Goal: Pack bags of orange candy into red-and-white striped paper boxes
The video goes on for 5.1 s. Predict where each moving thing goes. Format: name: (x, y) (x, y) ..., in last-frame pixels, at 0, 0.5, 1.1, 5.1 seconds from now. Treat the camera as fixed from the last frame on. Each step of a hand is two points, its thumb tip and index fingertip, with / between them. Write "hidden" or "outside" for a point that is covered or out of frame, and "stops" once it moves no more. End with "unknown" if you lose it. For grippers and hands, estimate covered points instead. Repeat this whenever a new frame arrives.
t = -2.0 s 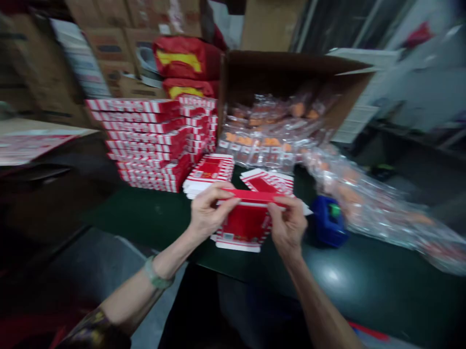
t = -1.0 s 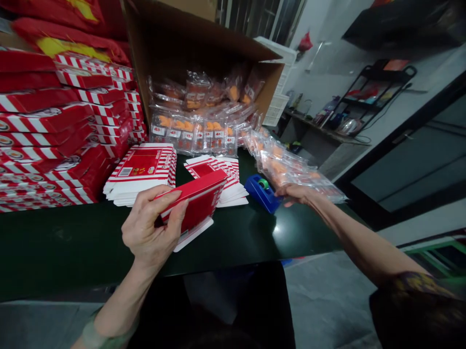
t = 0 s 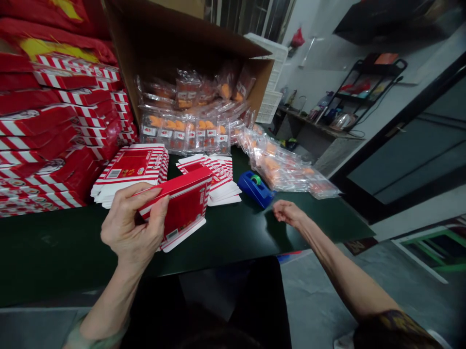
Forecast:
red-and-white striped paper box: (182, 207) (192, 198) (195, 201) (179, 214)
left hand: (164, 200)/(158, 191) (188, 204)/(187, 199) (192, 210)/(193, 206) (147, 191)/(153, 196)
right hand: (272, 198)/(270, 201) (228, 197)/(231, 214) (212, 193)/(218, 208) (311, 135)/(317, 136)

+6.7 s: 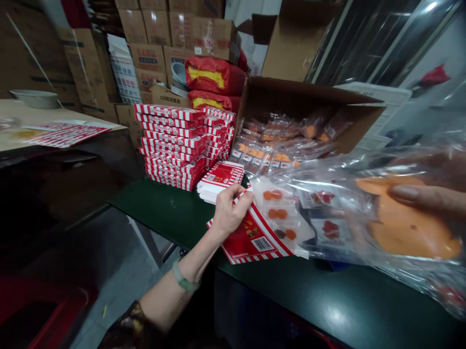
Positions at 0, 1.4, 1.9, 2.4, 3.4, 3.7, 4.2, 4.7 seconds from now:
red-and-white striped paper box: (251, 236) (244, 227) (242, 232) (235, 236) (235, 240) (236, 237) (248, 238) (247, 234)
clear bag of orange candy: hidden hidden (294, 186) (251, 203) hidden hidden hidden hidden
left hand: (249, 193)/(244, 201) (233, 183)/(241, 186) (230, 186)/(230, 180) (223, 191)/(222, 180) (229, 201)/(234, 209) (234, 203)/(228, 183) (237, 210)/(233, 195) (231, 197)/(225, 186)

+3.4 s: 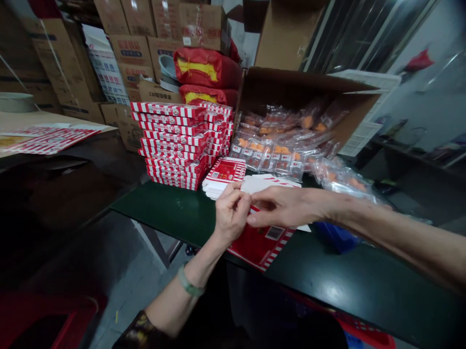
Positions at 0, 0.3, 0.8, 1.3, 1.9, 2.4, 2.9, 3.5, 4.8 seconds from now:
red-and-white striped paper box: (258, 236) (257, 232) (268, 232) (268, 229) (274, 223) (279, 223) (279, 228) stops
left hand: (247, 198)/(252, 204) (249, 199)/(241, 179) (252, 206)/(247, 191) (247, 193)/(240, 182) (253, 189)/(256, 186) (257, 186)/(255, 182) (257, 194)/(263, 196) (258, 205)/(266, 206) (267, 205)/(266, 201)
right hand: (250, 222)/(249, 223) (272, 211)/(268, 191) (291, 224)/(304, 208) (302, 209)/(310, 195) (314, 207)/(313, 205) (309, 215)/(310, 203) (316, 213)/(320, 207) (304, 225)/(308, 224) (302, 226)/(290, 208)

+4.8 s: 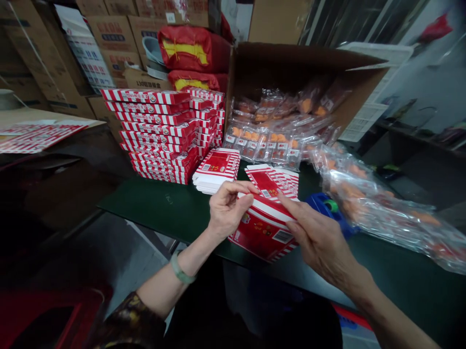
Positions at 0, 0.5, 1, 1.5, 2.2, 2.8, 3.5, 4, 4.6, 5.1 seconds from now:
red-and-white striped paper box: (262, 228) (263, 229) (261, 228) (265, 229) (259, 216) (257, 216) (268, 215) (275, 226) (248, 246) (138, 193)
left hand: (250, 200)/(248, 196) (259, 199)/(252, 200) (260, 217)/(250, 206) (270, 219)/(265, 202) (263, 208)/(266, 196) (261, 208)/(264, 196) (265, 209)/(266, 203) (282, 232)/(287, 230) (223, 326)/(247, 305) (177, 210)/(173, 201)
right hand: (289, 222)/(275, 203) (281, 225)/(277, 206) (285, 221)/(278, 208) (281, 217)/(272, 209) (349, 216)/(350, 221) (363, 221)/(355, 221) (317, 222)/(312, 238) (284, 207)/(284, 236) (267, 212)/(247, 231) (221, 193)/(223, 178)

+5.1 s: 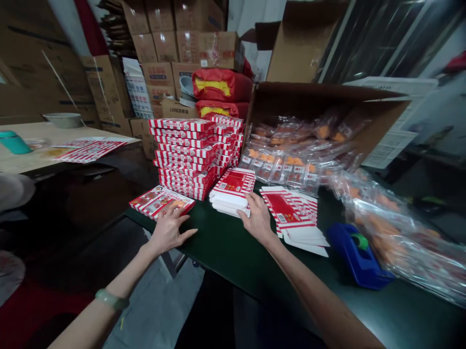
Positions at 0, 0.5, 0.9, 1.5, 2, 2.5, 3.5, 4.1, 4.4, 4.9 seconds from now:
red-and-white striped paper box: (290, 210) (290, 207) (290, 217) (288, 223) (307, 237) (320, 233) (292, 232) (291, 238) (295, 243) (300, 240)
left hand: (195, 224)/(192, 214) (292, 244)/(294, 236) (293, 255)/(279, 248) (280, 267)/(270, 255) (309, 246)/(301, 217) (321, 245)/(306, 217) (284, 241)/(276, 224) (263, 213)/(264, 196) (256, 214)/(262, 208) (274, 209)/(280, 205)
right hand: (238, 211)/(241, 197) (274, 196)/(274, 191) (280, 203)/(279, 198) (284, 203)/(287, 201) (305, 210)/(308, 208) (307, 258)/(347, 221) (315, 230)/(337, 213) (310, 235)/(320, 216) (337, 234)/(327, 229) (337, 221)/(333, 224)

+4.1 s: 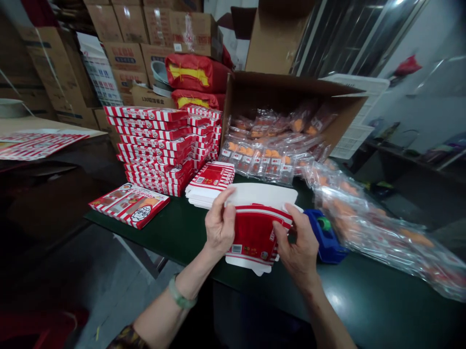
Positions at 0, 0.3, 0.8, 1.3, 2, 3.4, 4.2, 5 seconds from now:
red-and-white striped paper box: (256, 229) (259, 234) (264, 231) (269, 233) (269, 231) (276, 237) (273, 235) (271, 242)
left hand: (231, 206)/(232, 189) (224, 207)/(231, 201) (243, 202)/(248, 197) (244, 215)/(254, 219) (244, 210)/(252, 208) (253, 219)/(257, 214) (260, 217)/(252, 198) (253, 215)/(251, 196)
right hand: (277, 224)/(284, 205) (298, 221)/(290, 217) (299, 209)/(295, 212) (284, 227)/(286, 216) (281, 234)/(271, 216) (296, 226)/(289, 227) (282, 226)/(279, 227) (275, 221)/(256, 211)

